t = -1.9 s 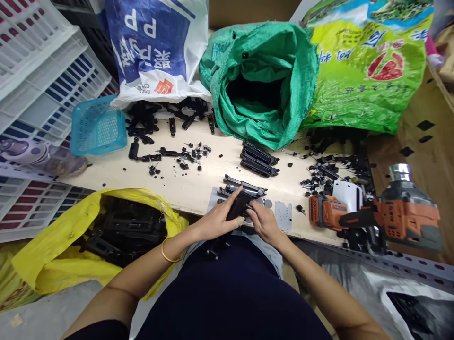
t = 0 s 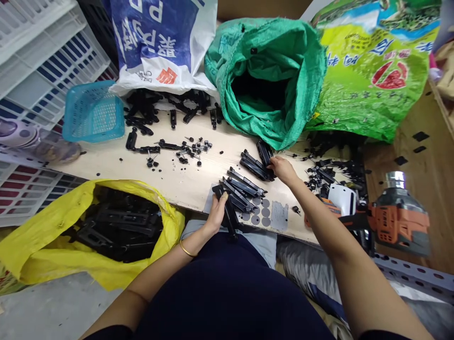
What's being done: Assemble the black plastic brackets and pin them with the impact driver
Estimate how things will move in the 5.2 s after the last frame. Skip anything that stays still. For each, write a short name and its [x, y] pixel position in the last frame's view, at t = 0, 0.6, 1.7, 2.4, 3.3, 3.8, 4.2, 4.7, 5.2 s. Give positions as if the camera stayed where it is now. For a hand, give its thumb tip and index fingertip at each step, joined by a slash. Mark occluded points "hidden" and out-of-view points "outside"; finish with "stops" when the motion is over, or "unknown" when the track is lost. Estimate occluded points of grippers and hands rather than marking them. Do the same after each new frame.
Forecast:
assembled black plastic bracket: [227, 210] [260, 159] [255, 164] hidden hidden hidden hidden hidden hidden
bunch of assembled black brackets: [248, 179] [249, 184] [249, 186] [243, 186] [240, 191] [84, 226] [83, 219] [65, 255] [69, 247]
yellow woven sack: [103, 231] [103, 231] [103, 231] [103, 231] [103, 231] [103, 231] [103, 231] [76, 248] [99, 233]
left hand: [224, 194]/[224, 190] [279, 149]/[276, 156] [273, 155]/[268, 154] [224, 182]/[226, 183] [248, 179]/[245, 168] [87, 222]/[76, 210] [78, 230]/[44, 235] outside outside
right hand: [269, 166]/[269, 166] [268, 167]/[267, 165] [276, 166]/[281, 166] [254, 168]/[259, 167] [251, 172]/[257, 167] [95, 208]/[109, 180] [102, 216]/[115, 182] [106, 261]/[78, 239] [88, 256]/[55, 240]

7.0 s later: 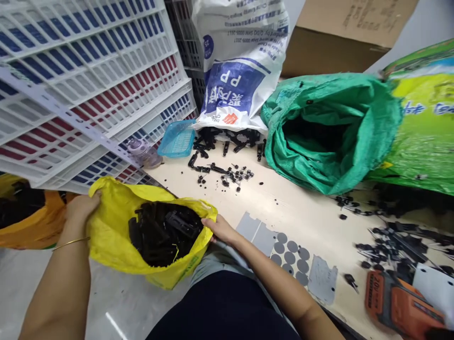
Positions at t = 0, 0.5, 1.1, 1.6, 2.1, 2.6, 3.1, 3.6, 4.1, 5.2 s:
yellow woven sack: [152, 231] [128, 223] stops
teal green woven sack: [328, 130] [328, 130] [317, 132] [334, 131] [333, 131] [345, 122] [329, 120] [333, 122] [329, 120] [324, 124]
handful of black channel pieces: hidden hidden hidden hidden hidden hidden hidden hidden [312, 134] [308, 165]
right hand: [197, 218]/[204, 230] [292, 219]/[289, 231] [299, 250]/[293, 257] [298, 250]/[293, 257] [305, 186]/[313, 175] [287, 169]/[290, 160] [295, 172]/[295, 169] [308, 157]/[310, 157] [307, 130]/[309, 122] [296, 196]/[291, 177]

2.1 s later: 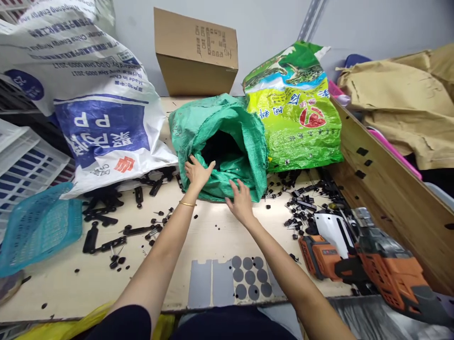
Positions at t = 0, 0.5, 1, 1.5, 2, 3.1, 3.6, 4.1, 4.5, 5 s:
teal green woven sack: [220, 148] [228, 134] [217, 135] [220, 136] [218, 134] [215, 139] stops
black plastic channel piece: hidden hidden hidden hidden hidden [222, 198] [221, 204] [222, 204] [221, 205] [233, 207]
handful of black channel pieces: hidden hidden hidden hidden [219, 141] [226, 172] [224, 175] stops
handful of short black links: hidden hidden hidden hidden hidden hidden hidden [170, 165] [172, 187] [176, 203]
left hand: [212, 163]/[191, 156] [204, 135]/[205, 137] [219, 178]/[221, 168] [223, 186]/[222, 177] [224, 187]/[223, 177] [151, 180]/[155, 177] unknown
right hand: [229, 198]/[230, 185] [212, 183]/[212, 173] [220, 182]/[220, 178] [220, 168]/[224, 166] [210, 143]/[209, 134] [227, 208]/[216, 194] [220, 223]/[212, 207] [219, 224]/[213, 209] [218, 224]/[214, 211] [227, 223]/[226, 221]

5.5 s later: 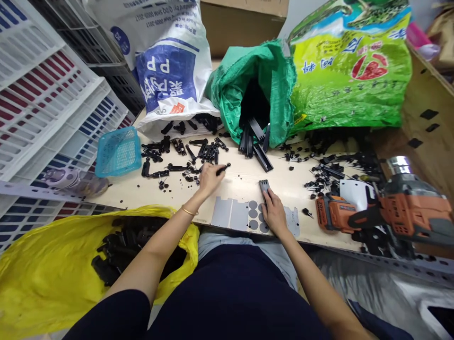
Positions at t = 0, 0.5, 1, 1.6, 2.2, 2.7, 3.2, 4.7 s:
black plastic channel piece: [266, 193] [269, 200] [263, 198] [263, 215] [270, 203] [259, 200] [254, 203] [254, 203]
short black plastic link: [222, 169] [236, 192] [231, 191] [238, 198] [238, 195] [242, 197] stops
left hand: [223, 171]/[223, 165] [231, 197]/[232, 189] [234, 194]/[232, 190] [238, 201]/[240, 193] [238, 197]/[240, 192] [244, 198]/[244, 194] [245, 197]/[245, 192] [249, 195]/[250, 192]
right hand: [263, 204]/[262, 191] [274, 207]/[271, 199] [270, 198]/[267, 189] [272, 221]/[270, 213] [275, 216]/[274, 206] [257, 203]/[257, 191] [255, 208]/[252, 194] [255, 211]/[252, 193]

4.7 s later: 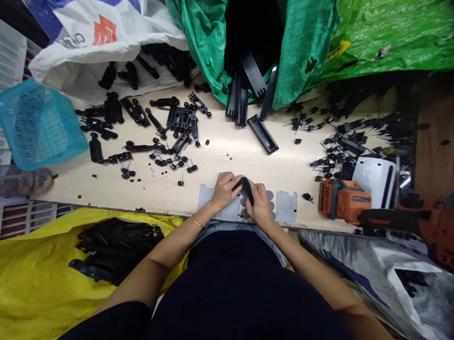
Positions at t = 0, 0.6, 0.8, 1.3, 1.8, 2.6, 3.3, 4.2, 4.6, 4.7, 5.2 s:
black plastic channel piece: [248, 191] [247, 193] [246, 193] [253, 196] [253, 193] [251, 185] [260, 211] [242, 192] [243, 193] [244, 193] [244, 188]
short black plastic link: [238, 184] [236, 186] [236, 184] [238, 181] [238, 179] [241, 215] hidden [218, 209] [218, 209] [219, 210] [222, 202]
long black forked plastic arm: hidden hidden hidden hidden [299, 155] [307, 201] [304, 206] [280, 201] [281, 198] [282, 197] [277, 200]
left hand: [242, 182]/[244, 176] [242, 186]/[245, 178] [241, 186]/[246, 179] [242, 181]/[247, 175] [241, 179]/[246, 173] [253, 194]/[249, 187] [256, 222]/[258, 208] [240, 194]/[247, 186] [238, 189]/[247, 187] [238, 189]/[248, 187] [245, 186]/[254, 185]
right hand: [249, 199]/[246, 178] [247, 202]/[244, 183] [245, 202]/[245, 184] [354, 120]/[363, 115] [302, 175]/[300, 163] [294, 195]/[280, 192] [280, 196]/[267, 204] [270, 206]/[270, 200] [252, 198]/[252, 186] [252, 198]/[251, 186] [295, 144]/[303, 130]

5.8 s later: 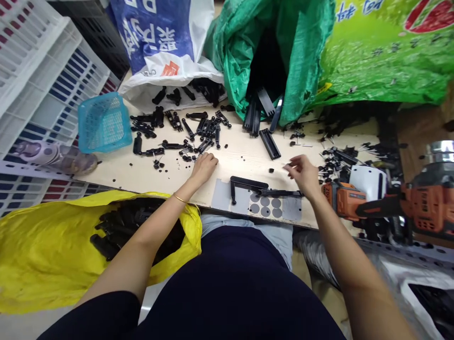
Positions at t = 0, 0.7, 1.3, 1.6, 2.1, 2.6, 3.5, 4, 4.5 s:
black plastic channel piece: [249, 183] [251, 183] [251, 183] [251, 184] [250, 184] [249, 182] [250, 180] [256, 188] [262, 205]
short black plastic link: [233, 193] [233, 193] [233, 193] [233, 193] [233, 193] [233, 187] [233, 180] [251, 184] [253, 197]
long black forked plastic arm: [282, 193] [286, 193] [288, 194] [288, 195] [287, 196] [288, 196] [281, 196] [276, 198] [276, 210]
thin metal pin with black head: [215, 173] [230, 171] hidden hidden hidden hidden hidden hidden hidden
left hand: [214, 164]/[217, 165] [233, 172]/[231, 169] [234, 179]/[236, 175] [233, 180]/[236, 176] [235, 182]/[238, 176] [237, 189]/[230, 168] [237, 189]/[229, 170] [237, 192]/[259, 179] [248, 205]/[263, 192]
right hand: [286, 163]/[288, 161] [264, 185]/[265, 185] [268, 196]/[267, 180] [267, 195]/[266, 180] [266, 195]/[263, 184] [267, 194]/[264, 182] [240, 182]/[231, 169] [271, 200]/[271, 196] [273, 217]/[279, 213]

